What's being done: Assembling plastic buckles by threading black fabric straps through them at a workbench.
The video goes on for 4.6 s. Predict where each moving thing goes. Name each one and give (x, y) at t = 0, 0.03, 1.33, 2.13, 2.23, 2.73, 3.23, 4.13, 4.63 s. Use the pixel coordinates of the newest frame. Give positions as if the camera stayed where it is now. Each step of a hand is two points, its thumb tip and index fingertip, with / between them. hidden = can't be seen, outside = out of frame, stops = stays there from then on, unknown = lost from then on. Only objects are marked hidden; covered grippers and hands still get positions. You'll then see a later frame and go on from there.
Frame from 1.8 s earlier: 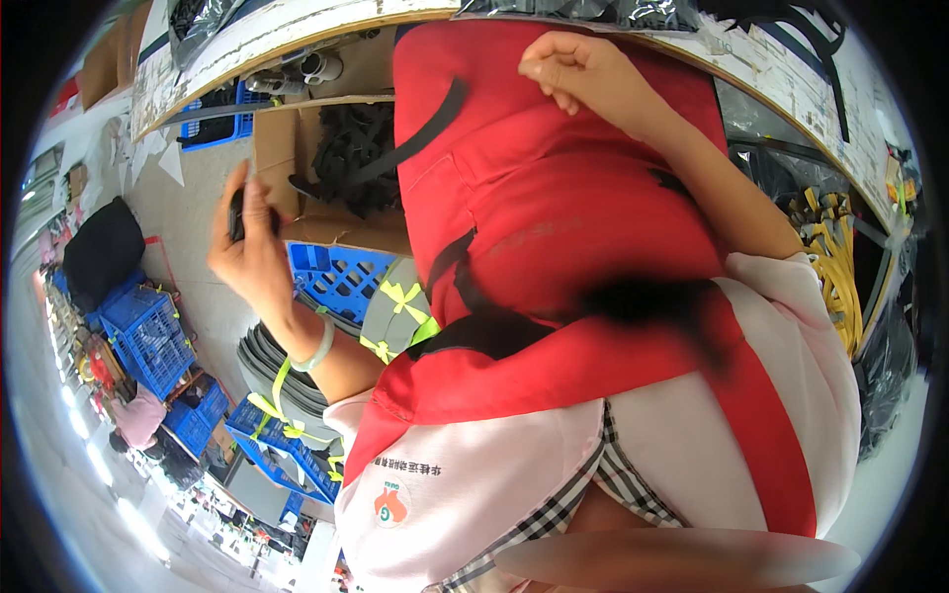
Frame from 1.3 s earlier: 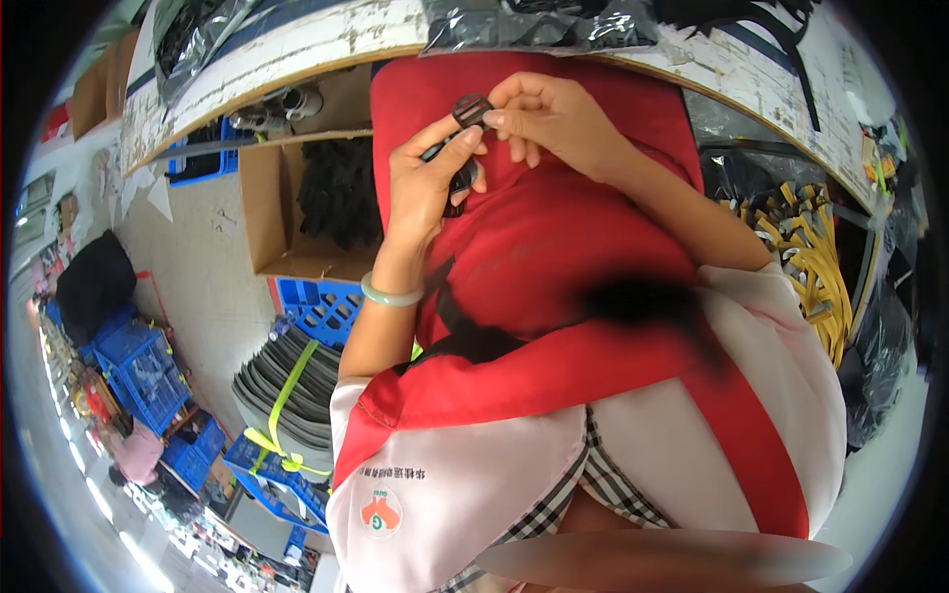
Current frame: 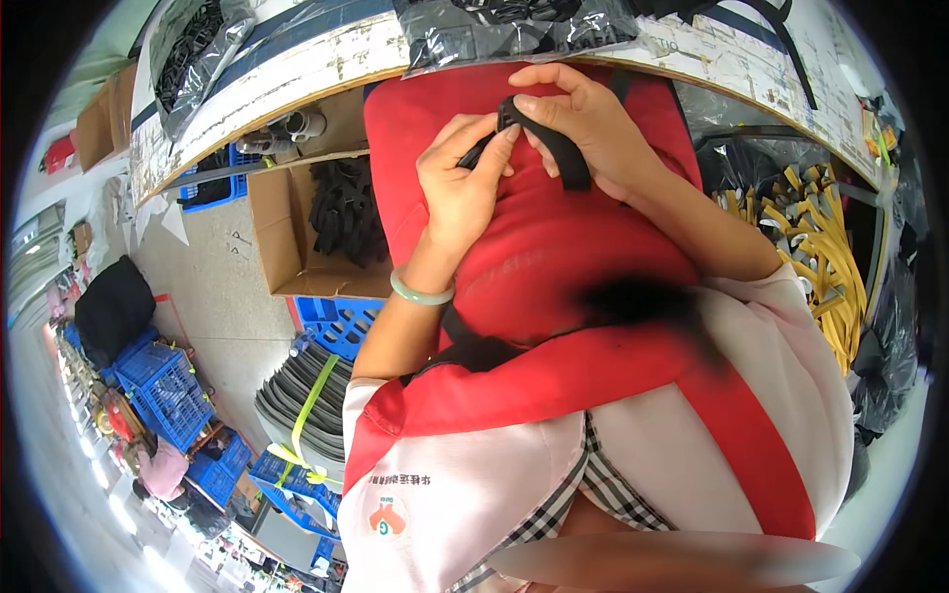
black plastic buckle: (509, 114) (508, 114) (499, 119) (411, 205) hidden hidden hidden hidden hidden
black fabric strap: (564, 148) (563, 150) (524, 132) (455, 185) (431, 159) hidden hidden hidden hidden
black plastic buckle: hidden hidden hidden hidden hidden (433, 196) (482, 147) (487, 193) (513, 161)
handful of black buckles: (473, 154) (473, 155) (466, 155) (358, 224) (366, 214) (408, 168) (451, 182) (440, 209) (463, 165)
left hand: (513, 137)/(509, 120) (512, 137)/(509, 121) (488, 119)/(494, 117) (389, 202)/(393, 190) (287, 235)/(288, 219) (378, 125)/(399, 113) (443, 123)/(465, 127) (474, 188)/(480, 187) (499, 146)/(504, 145)
right hand: (523, 107)/(511, 92) (524, 106)/(511, 93) (535, 136)/(549, 146) (506, 103)/(504, 117) (500, 110)/(499, 121) (444, 196)/(466, 208) (495, 149)/(512, 164) (702, 21)/(705, 15) (524, 127)/(520, 130)

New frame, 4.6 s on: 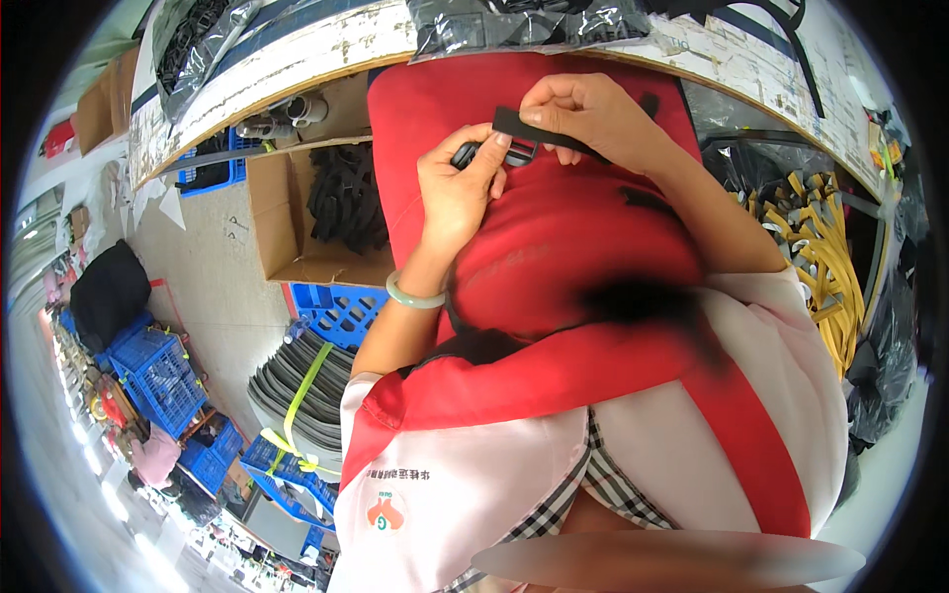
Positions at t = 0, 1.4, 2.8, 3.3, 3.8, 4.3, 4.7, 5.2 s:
black plastic buckle: (517, 151) (486, 100) (483, 110) (490, 115) (451, 171) hidden hidden hidden
black fabric strap: (564, 139) (560, 139) (505, 133) (504, 138) (471, 138) hidden hidden hidden
black plastic buckle: hidden hidden hidden hidden hidden (405, 212) (457, 139) (489, 134)
handful of black buckles: (466, 154) (448, 148) (445, 137) (445, 141) (401, 180) (373, 178) (410, 150) (442, 142)
left hand: (503, 136)/(508, 135) (487, 130)/(478, 117) (480, 116)/(481, 108) (482, 124)/(483, 114) (432, 172)/(437, 164) (331, 145)/(361, 130) (409, 117)/(407, 95) (479, 134)/(482, 127)
right hand: (530, 117)/(525, 120) (521, 103)/(523, 114) (503, 123)/(509, 112) (501, 120)/(499, 108) (494, 93)/(488, 103) (427, 201)/(435, 209) (466, 132)/(474, 149) (596, 57)/(591, 56)

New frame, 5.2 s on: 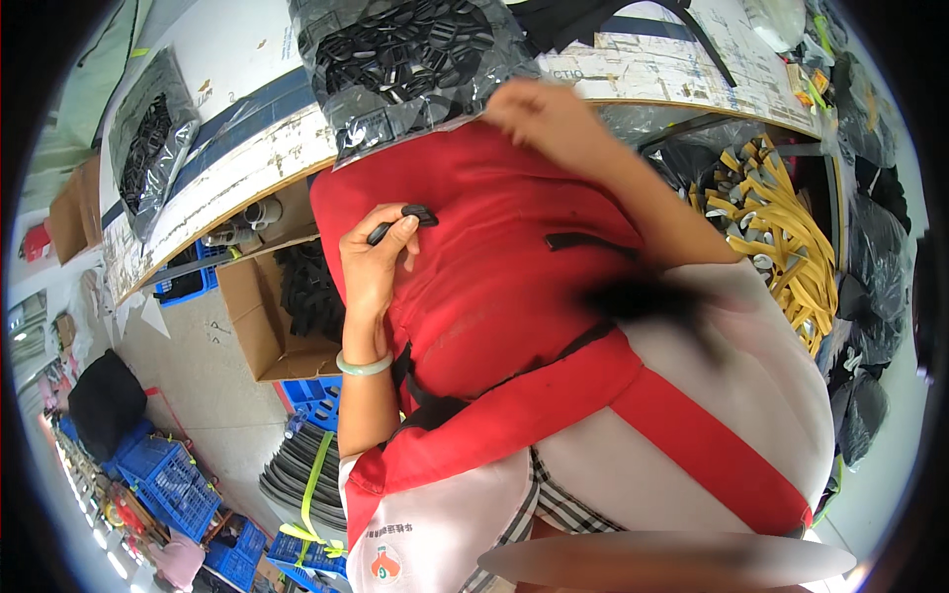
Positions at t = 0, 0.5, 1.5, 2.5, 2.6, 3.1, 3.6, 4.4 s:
black plastic buckle: (420, 215) (431, 215) (428, 189) (426, 188) (423, 201) stops
black fabric strap: hidden (578, 44) (491, 213) (475, 212) (465, 224) (442, 222) stops
handful of black buckles: (380, 233) (388, 231) (395, 224) (390, 228) (409, 239) (391, 227) stops
left hand: (410, 218)/(412, 210) (419, 218)/(423, 220) (426, 203)/(424, 199) (425, 205)/(420, 198) (410, 199)/(419, 195) (416, 202)/(417, 194) (423, 207)/(423, 199) (421, 208)/(419, 197)
right hand: (499, 116)/(495, 116) (584, 47)/(572, 32) (451, 189)/(458, 203) (439, 180)/(427, 189) (435, 190)/(428, 193) (440, 216)/(468, 220) (437, 206)/(462, 215) (437, 199)/(451, 212)

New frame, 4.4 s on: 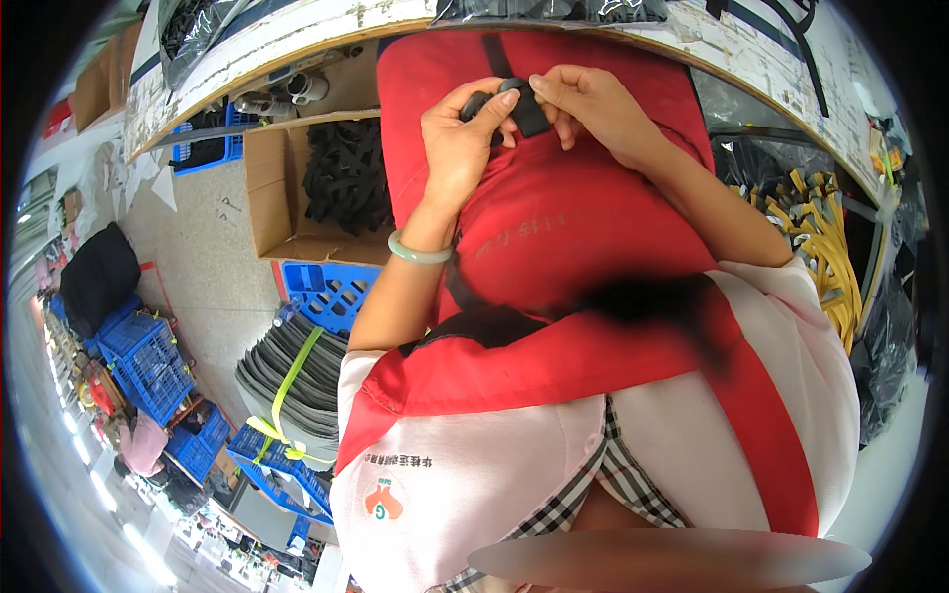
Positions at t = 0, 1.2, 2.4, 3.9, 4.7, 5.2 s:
black plastic buckle: hidden (488, 115) (519, 89) (544, 47) (531, 57) (521, 41)
black fabric strap: hidden hidden hidden (613, 96) (590, 94) (536, 64)
handful of black buckles: (474, 107) (469, 147) (512, 126) (522, 97) (500, 91) (494, 95)
left hand: (512, 94)/(511, 84) (498, 128)/(501, 92) (505, 83)/(536, 88) (531, 57)/(545, 55) (530, 76)/(528, 65) (504, 50)/(512, 47)
right hand: (534, 89)/(542, 109) (498, 117)/(491, 122) (694, 13)/(698, 2) (593, 54)/(591, 68) (555, 41)/(547, 55) (553, 48)/(551, 43)

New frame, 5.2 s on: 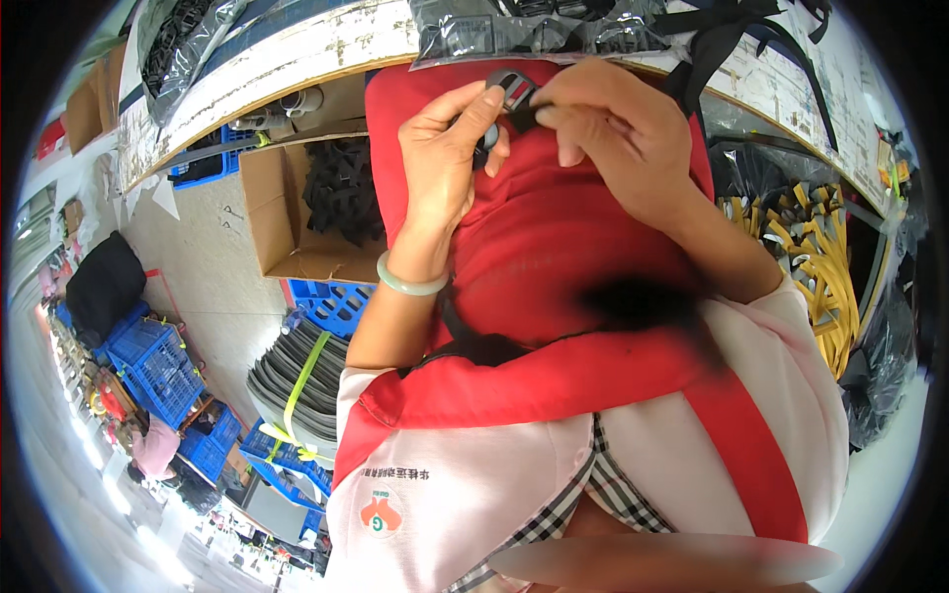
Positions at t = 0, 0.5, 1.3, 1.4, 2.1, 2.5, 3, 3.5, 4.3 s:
black plastic buckle: hidden hidden (464, 144) (472, 138) (518, 150) (505, 132) (518, 136) stops
handful of black buckles: (483, 145) (457, 139) (434, 186) (429, 184) (503, 183) (489, 177) (498, 177) stops
left hand: (493, 96)/(502, 89) (507, 117)/(508, 104) (411, 139)/(436, 117) (418, 140)/(437, 116) (523, 149)/(531, 143) (501, 137)/(511, 134) (514, 140)/(522, 138) stops
right hand: (542, 109)/(541, 100) (535, 98)/(533, 99) (482, 146)/(487, 158) (489, 143)/(494, 157) (600, 132)/(589, 147) (823, 100)/(830, 96) (772, 68)/(776, 63) (736, 70)/(742, 70) (747, 65)/(741, 67)

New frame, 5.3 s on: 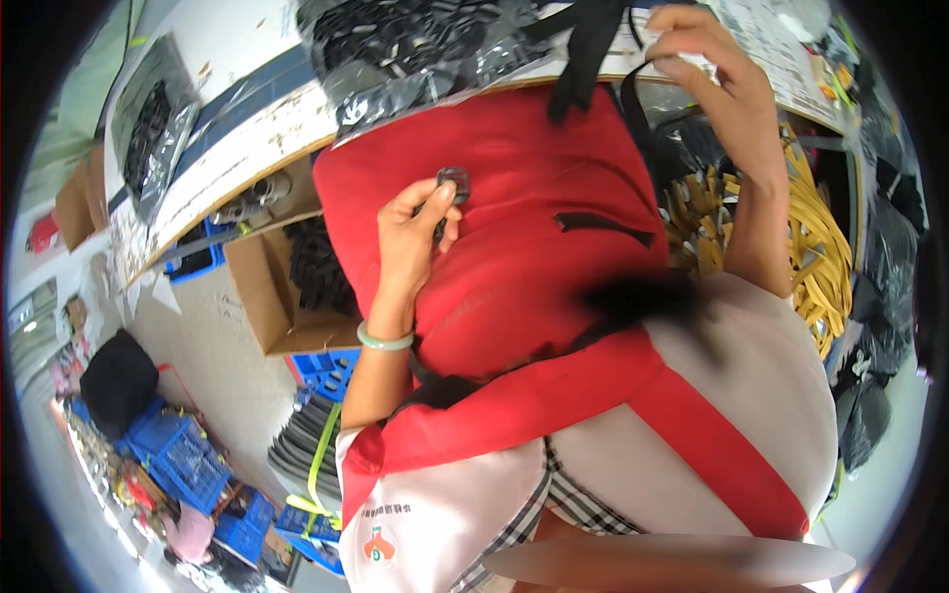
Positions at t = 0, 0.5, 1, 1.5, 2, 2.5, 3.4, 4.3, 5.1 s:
black plastic buckle: (452, 185) (442, 171) (444, 179) (420, 172) (418, 169) (425, 177) (418, 175) hidden hidden
black fabric strap: (632, 101) (580, 150) (550, 219) (493, 194) (488, 190) (471, 186) (439, 189) hidden hidden
black plastic buckle: hidden hidden hidden hidden hidden hidden hidden (429, 224) (451, 175)
handful of black buckles: (439, 228) (415, 208) (416, 215) (400, 217) (406, 213) (413, 219) (385, 217) (402, 241) (438, 219)
left hand: (446, 189)/(456, 190) (435, 180)/(446, 178) (440, 185)/(451, 185) (423, 186)/(428, 177) (423, 183)/(414, 175) (434, 193)/(427, 186) (416, 188)/(415, 175) (426, 231)/(409, 192) (440, 176)/(456, 187)
right hand: (658, 51)/(645, 37) (479, 207)/(476, 216) (515, 276)/(508, 269) (447, 172)/(449, 190) (438, 153)/(436, 175) (435, 158)/(429, 169) (433, 165)/(436, 162) (423, 207)/(428, 211) (639, 41)/(633, 28)

